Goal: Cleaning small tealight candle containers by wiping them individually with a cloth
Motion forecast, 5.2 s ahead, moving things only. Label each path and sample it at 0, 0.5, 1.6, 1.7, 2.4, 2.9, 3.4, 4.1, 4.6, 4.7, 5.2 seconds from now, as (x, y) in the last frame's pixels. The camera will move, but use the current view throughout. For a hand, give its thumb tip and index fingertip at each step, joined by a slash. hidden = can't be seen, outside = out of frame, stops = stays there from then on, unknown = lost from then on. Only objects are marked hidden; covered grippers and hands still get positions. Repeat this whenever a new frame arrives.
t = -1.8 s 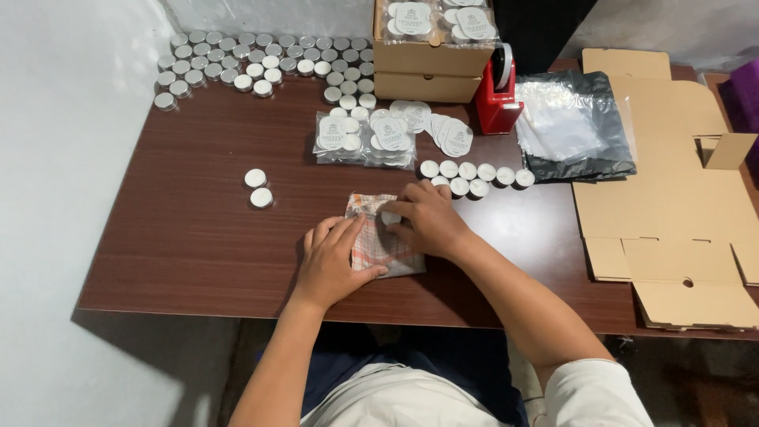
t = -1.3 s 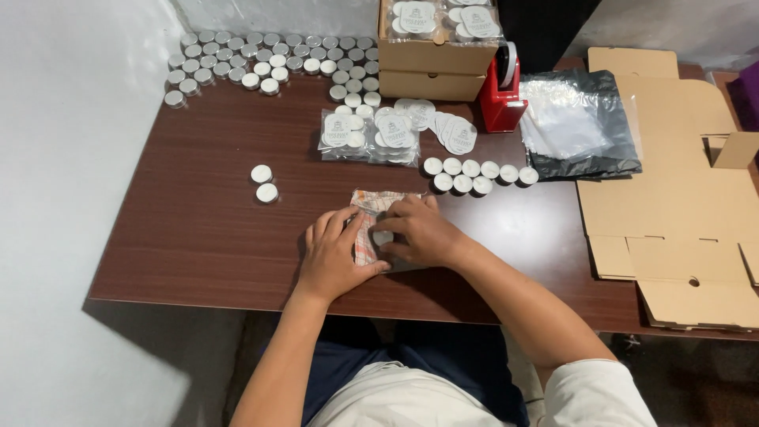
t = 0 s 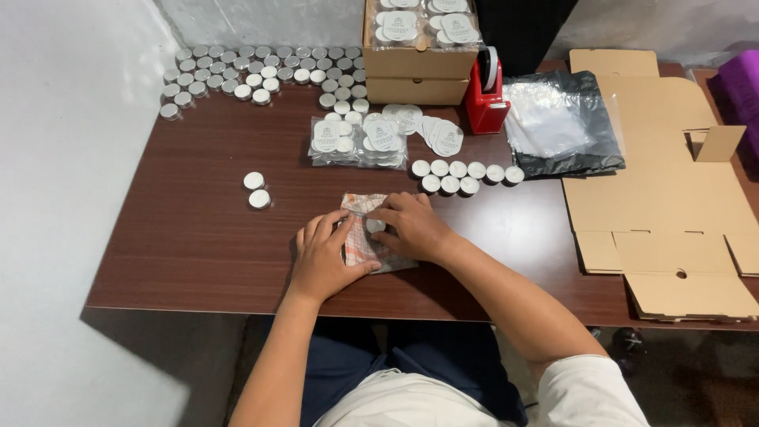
white tealight candle in metal cup: (376, 225) (376, 225) (376, 227) (377, 225) (377, 227) (373, 240) (368, 247) (374, 244) (383, 221) (378, 233) (378, 224)
right hand: (374, 237)/(373, 217) (376, 239)/(373, 217) (375, 239)/(373, 219) (375, 238)/(373, 217) (377, 241)/(373, 220) (372, 253)/(366, 233) (367, 260)/(361, 244) (373, 257)/(367, 238) (382, 232)/(380, 213) (376, 247)/(372, 226) (379, 239)/(374, 219)

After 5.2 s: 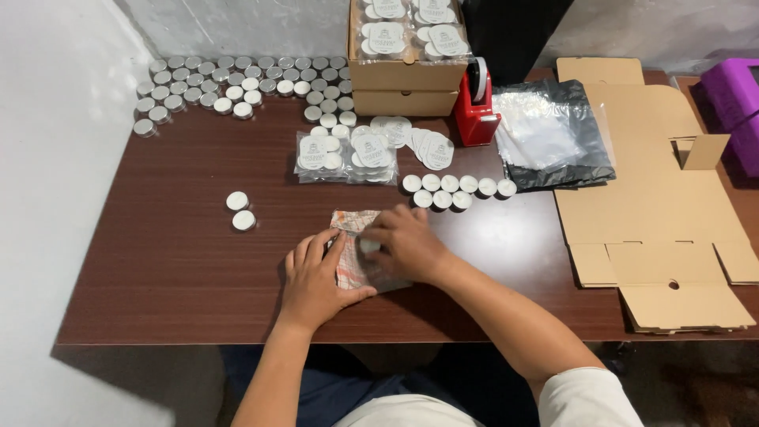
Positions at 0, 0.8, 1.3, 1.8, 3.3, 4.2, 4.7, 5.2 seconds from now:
white tealight candle in metal cup: (370, 244) (385, 235) (370, 252) (373, 244) (369, 237) (366, 237) (348, 274) (350, 249)
folded checkered cloth: (369, 251) (369, 252) (351, 261) stops
left hand: (374, 291)/(344, 235) (350, 238)/(351, 216) (335, 281)/(310, 262) (362, 291)/(342, 242) (363, 295)/(343, 241) (364, 296)/(342, 243) (358, 295)/(332, 239) (362, 297)/(333, 240)
right hand: (371, 260)/(365, 239) (384, 246)/(377, 227) (369, 266)/(358, 246) (373, 258)/(368, 237) (369, 250)/(365, 231) (367, 251)/(364, 230) (351, 284)/(340, 267) (355, 261)/(347, 246)

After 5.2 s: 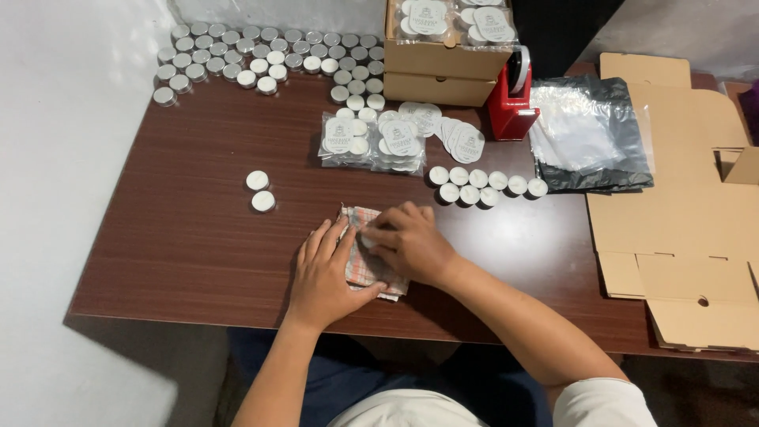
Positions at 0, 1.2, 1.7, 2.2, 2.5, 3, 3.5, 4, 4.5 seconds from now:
white tealight candle in metal cup: (370, 240) (379, 228) (368, 248) (366, 259) (372, 253) (380, 229) (366, 261) (429, 201) (475, 175)
right hand: (374, 253)/(368, 237) (381, 242)/(382, 237) (369, 265)/(372, 257) (366, 273)/(369, 267) (372, 269)/(374, 262) (381, 242)/(385, 236) (368, 271)/(369, 269) (444, 193)/(412, 182) (490, 172)/(463, 163)

